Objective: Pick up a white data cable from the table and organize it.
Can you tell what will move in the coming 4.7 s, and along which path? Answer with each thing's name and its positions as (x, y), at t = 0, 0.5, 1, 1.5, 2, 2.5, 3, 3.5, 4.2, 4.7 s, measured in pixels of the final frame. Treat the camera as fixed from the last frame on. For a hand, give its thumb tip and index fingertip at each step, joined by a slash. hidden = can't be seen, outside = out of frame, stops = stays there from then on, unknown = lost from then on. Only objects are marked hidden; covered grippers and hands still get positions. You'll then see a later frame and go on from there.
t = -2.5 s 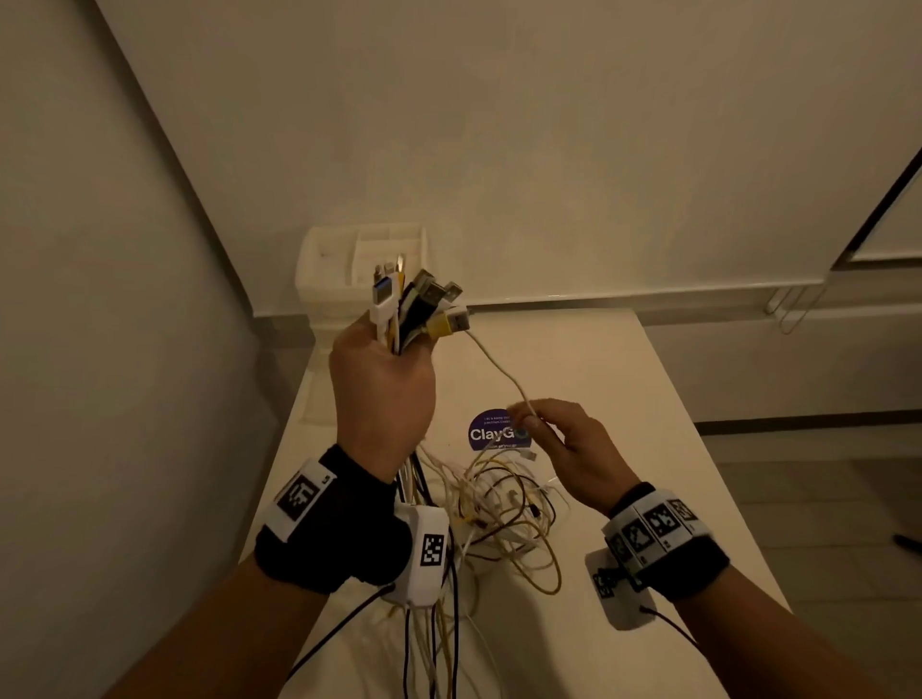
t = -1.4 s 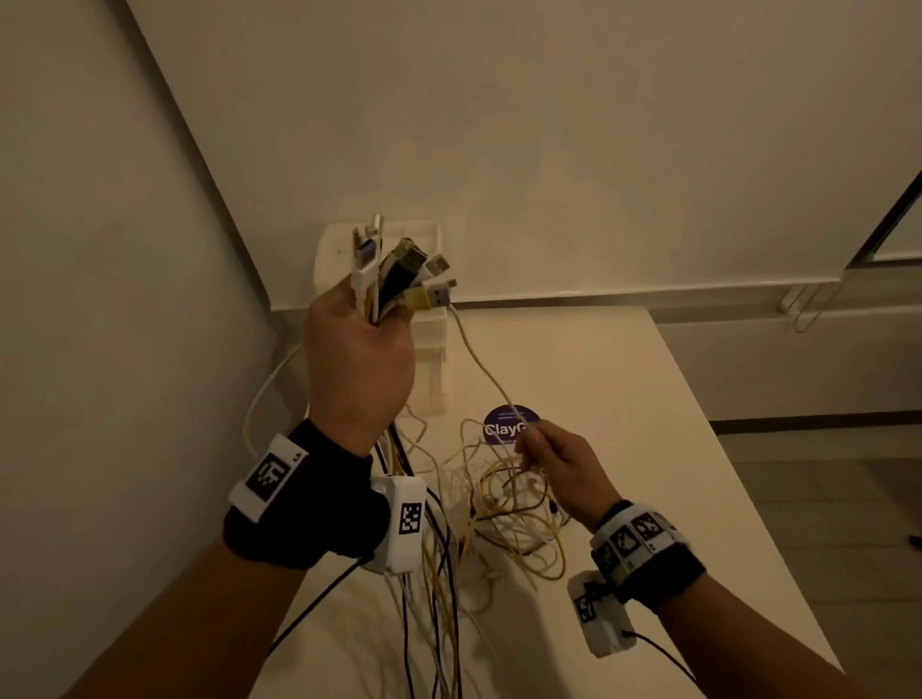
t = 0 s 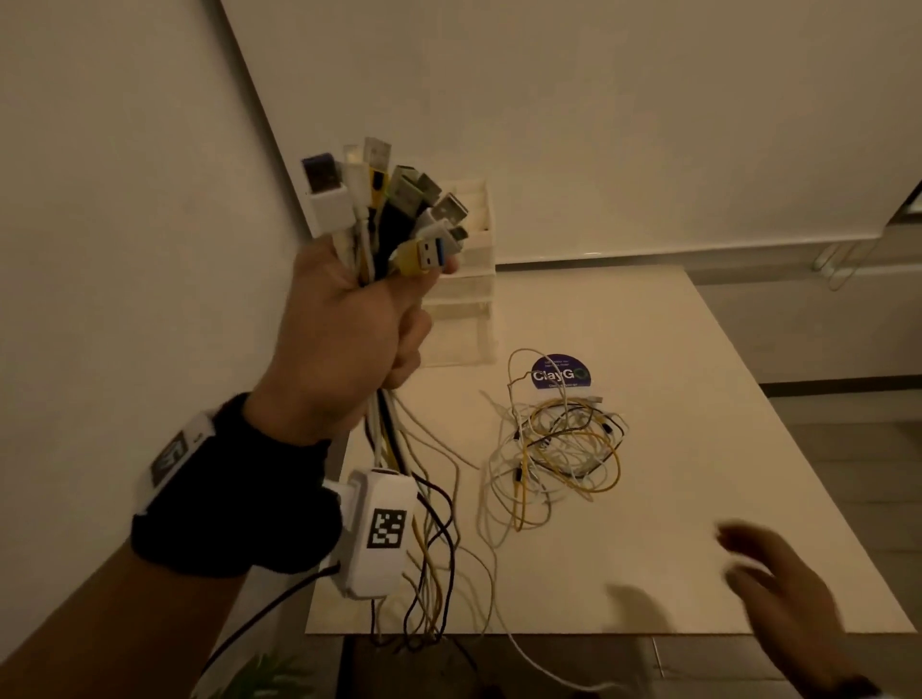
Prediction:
bundle of data cables: hidden (462, 389) (414, 364) (455, 393) (488, 413) (516, 400) (562, 391) (507, 336) (557, 381) (489, 322)
white data cable: hidden hidden hidden hidden (571, 441) (601, 367) (592, 381) (557, 369) (627, 373) (568, 353)

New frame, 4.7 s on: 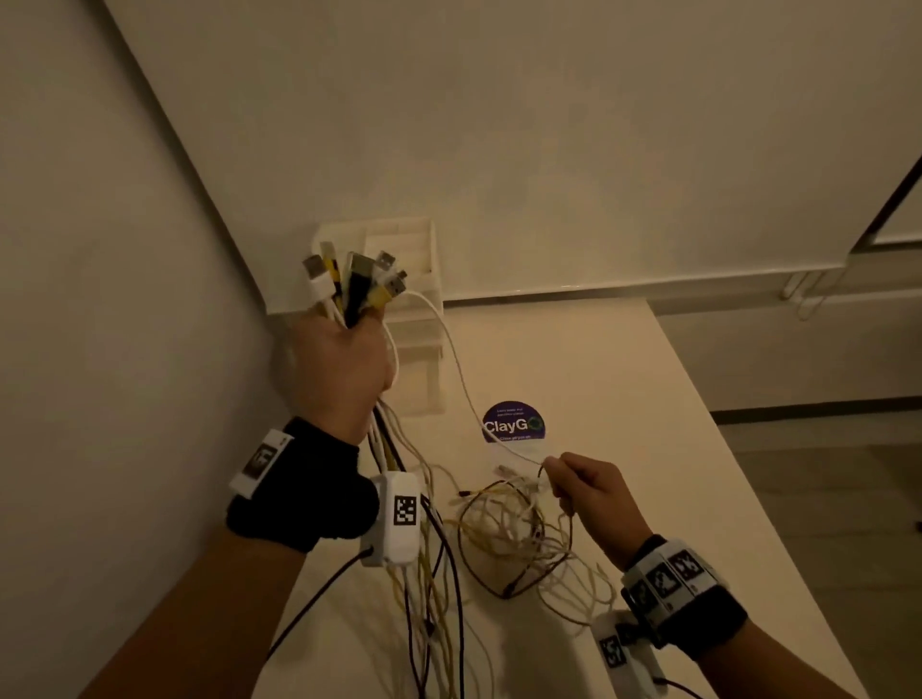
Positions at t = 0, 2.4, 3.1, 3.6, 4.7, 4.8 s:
bundle of data cables: (380, 415) (271, 616) (277, 620) (261, 579) (256, 636) (298, 601)
white data cable: (490, 432) (396, 627) hidden hidden hidden hidden
yellow data cable: (507, 533) (507, 533) (507, 533) (507, 533) (448, 576) (437, 546)
left hand: (374, 303)/(371, 340) (312, 441)/(331, 470) (249, 467)/(254, 506) (149, 454)/(184, 474) (292, 489)/(321, 497) (329, 477)/(354, 485)
right hand: (548, 461)/(567, 498) outside outside outside (430, 569)/(436, 569) (434, 510)/(440, 527)

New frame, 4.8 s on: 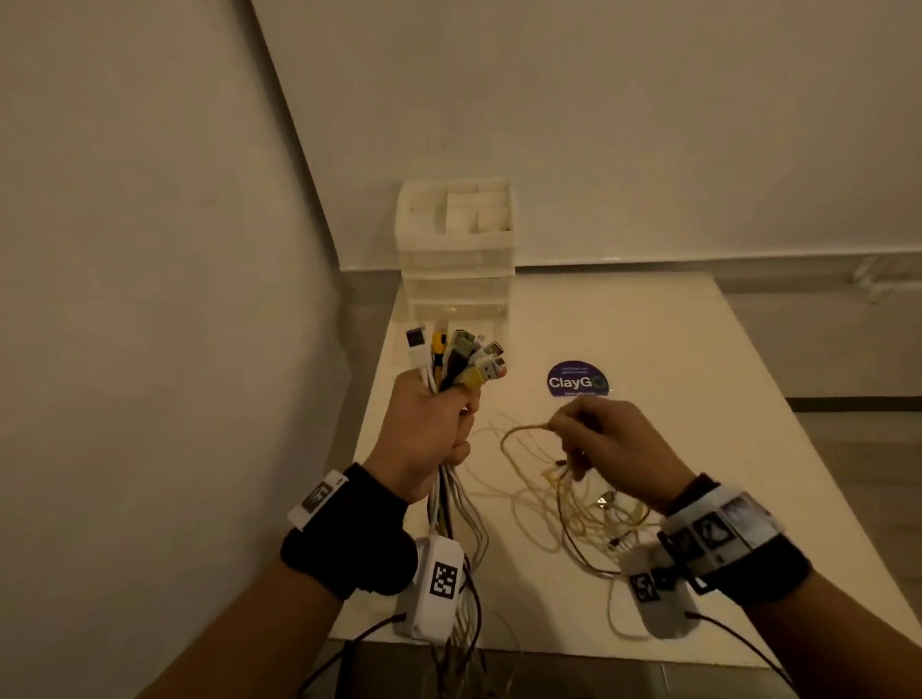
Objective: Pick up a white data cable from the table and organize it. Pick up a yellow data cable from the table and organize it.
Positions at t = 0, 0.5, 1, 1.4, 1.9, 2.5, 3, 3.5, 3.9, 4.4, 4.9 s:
bundle of data cables: (444, 478) (541, 450) (569, 437) (539, 407) (464, 360) (549, 442) (447, 392) (544, 403) (471, 355) (477, 388) (483, 426)
yellow data cable: (540, 461) (598, 440) (626, 454) (564, 449) (540, 440) (591, 459) (549, 345) (605, 370) (574, 332) (556, 384) (534, 447)
left hand: (472, 378)/(487, 390) (583, 362)/(593, 385) (583, 345)/(603, 359) (548, 286)/(540, 333) (470, 227)/(467, 279) (601, 389)/(609, 393) (462, 292)/(457, 295) (569, 332)/(590, 340) (472, 268)/(474, 280) unknown
right hand: (554, 419)/(558, 435) (626, 299)/(614, 336) (617, 295)/(597, 326) (559, 457)/(546, 449) (548, 501)/(559, 526) (607, 361)/(614, 393) (623, 395)/(636, 430) (634, 336)/(618, 372) (633, 392)/(639, 438) unknown

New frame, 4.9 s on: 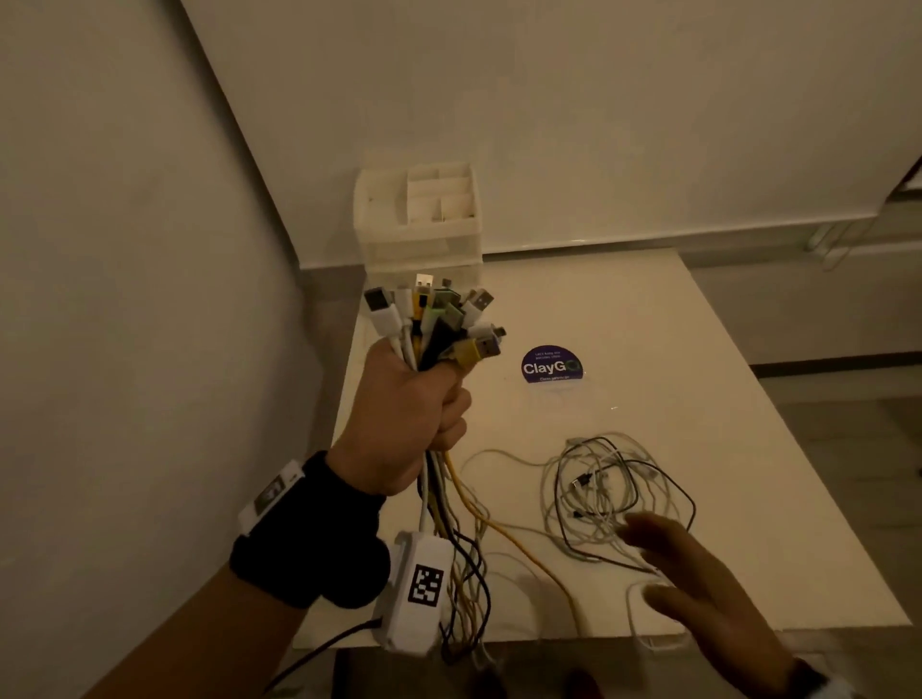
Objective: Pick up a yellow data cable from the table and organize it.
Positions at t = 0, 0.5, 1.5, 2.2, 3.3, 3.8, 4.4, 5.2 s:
bundle of data cables: (450, 431) (460, 475) (480, 405) (554, 401) (535, 375) (537, 354) (550, 371) (479, 285)
yellow data cable: (502, 450) (480, 529) (531, 479) (615, 481) (586, 434) hidden hidden hidden
white data cable: (612, 519) (612, 519) (612, 519) (628, 515) (618, 417) (613, 289) (605, 354) (562, 362)

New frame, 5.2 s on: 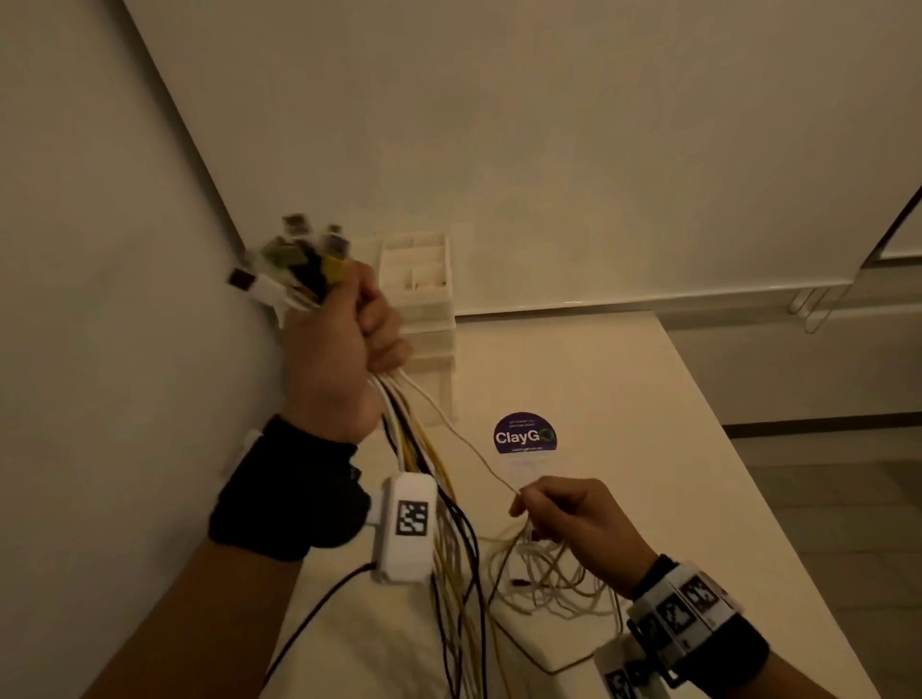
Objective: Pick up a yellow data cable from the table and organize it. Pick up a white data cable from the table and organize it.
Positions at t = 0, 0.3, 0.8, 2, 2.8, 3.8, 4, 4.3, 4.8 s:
bundle of data cables: (392, 396) (435, 476) (454, 463) (448, 440) (466, 508) (446, 579) (441, 597) (433, 627) (431, 587)
white data cable: (490, 468) (510, 454) (531, 422) (539, 415) (578, 510) hidden hidden hidden hidden
left hand: (355, 253)/(372, 289) (503, 394)/(508, 396) (483, 362)/(499, 371) (469, 338)/(475, 331) (510, 430)/(541, 432) unknown
right hand: (528, 488)/(519, 518) (524, 441)/(537, 472) (536, 428)/(527, 454) (543, 456)/(533, 472) (564, 408)/(566, 459) unknown

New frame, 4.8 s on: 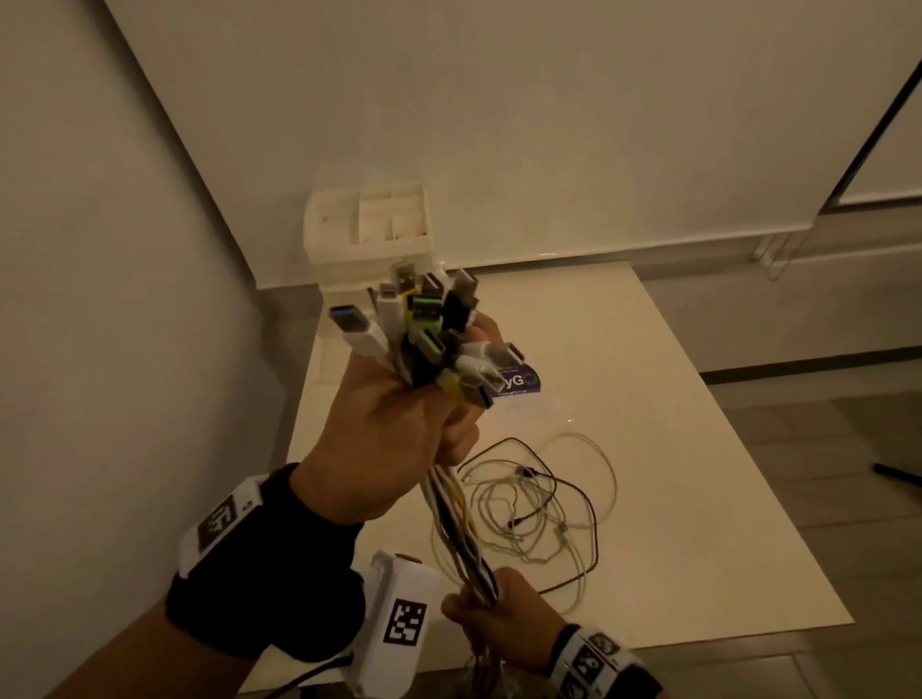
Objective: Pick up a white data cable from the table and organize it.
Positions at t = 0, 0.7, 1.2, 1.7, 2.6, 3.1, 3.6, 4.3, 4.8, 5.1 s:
bundle of data cables: (439, 483) (418, 447) (435, 414) (486, 403) (464, 422) (378, 361) (482, 419) (396, 392) (462, 415) (373, 385)
white data cable: (559, 507) (559, 507) (602, 477) (513, 344) (540, 377) (521, 361) (561, 383) (520, 355) (538, 377) (491, 346)
left hand: (493, 373)/(493, 371) (432, 331)/(440, 329) (437, 308)/(476, 319) (503, 315)/(531, 331) (526, 360)/(538, 346) (363, 261)/(359, 265) (507, 361)/(524, 359) (394, 304)/(389, 310) (481, 347)/(505, 339) (377, 291)/(374, 292)
right hand: (437, 601)/(469, 637) (580, 606)/(559, 554) (599, 492)/(598, 507) (499, 356)/(494, 357) (533, 317)/(524, 360) (562, 378)/(581, 421) (547, 336)/(553, 370) (569, 374)/(587, 408) (524, 317)/(531, 362) (549, 382)/(542, 421)

